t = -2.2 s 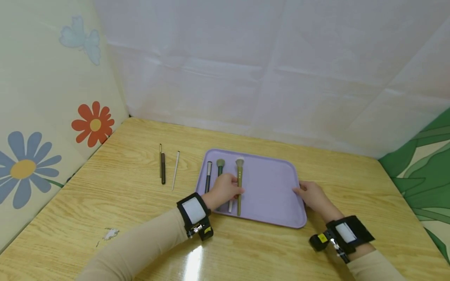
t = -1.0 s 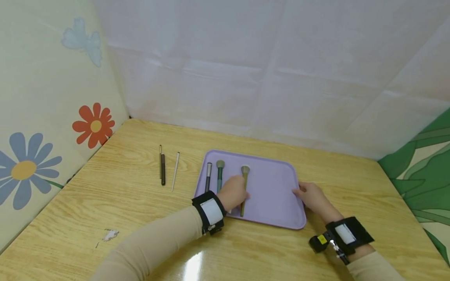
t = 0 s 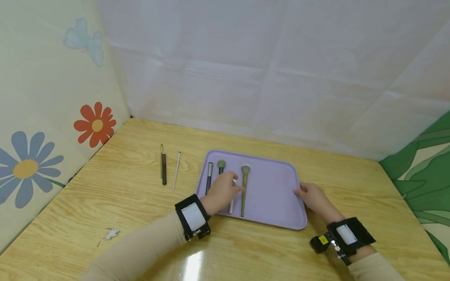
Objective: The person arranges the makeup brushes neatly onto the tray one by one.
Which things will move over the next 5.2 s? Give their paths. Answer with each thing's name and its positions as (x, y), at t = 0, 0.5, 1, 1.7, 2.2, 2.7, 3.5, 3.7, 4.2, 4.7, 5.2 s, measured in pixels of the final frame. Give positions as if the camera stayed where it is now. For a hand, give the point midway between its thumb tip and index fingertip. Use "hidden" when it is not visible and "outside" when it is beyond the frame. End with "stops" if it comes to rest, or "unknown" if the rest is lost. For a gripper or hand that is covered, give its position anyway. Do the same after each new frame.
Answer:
left hand: (249, 184) (236, 178) (228, 178) (217, 176) (210, 175) (203, 176) (189, 170) (187, 169) (178, 165) (173, 169) (172, 170)

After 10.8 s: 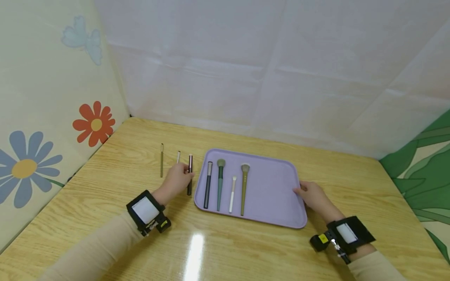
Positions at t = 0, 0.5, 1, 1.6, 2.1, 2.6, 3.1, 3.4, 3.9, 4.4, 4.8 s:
dark brown makeup brush: (190, 175) (196, 177) (208, 179) (211, 181) (215, 183) (221, 186) (226, 188) (230, 190) (239, 192) (244, 194) (248, 195)
left hand: (201, 172) (208, 175) (220, 178) (223, 182) (227, 183) (232, 187) (238, 190) (242, 191) (250, 194) (255, 195) (259, 197)

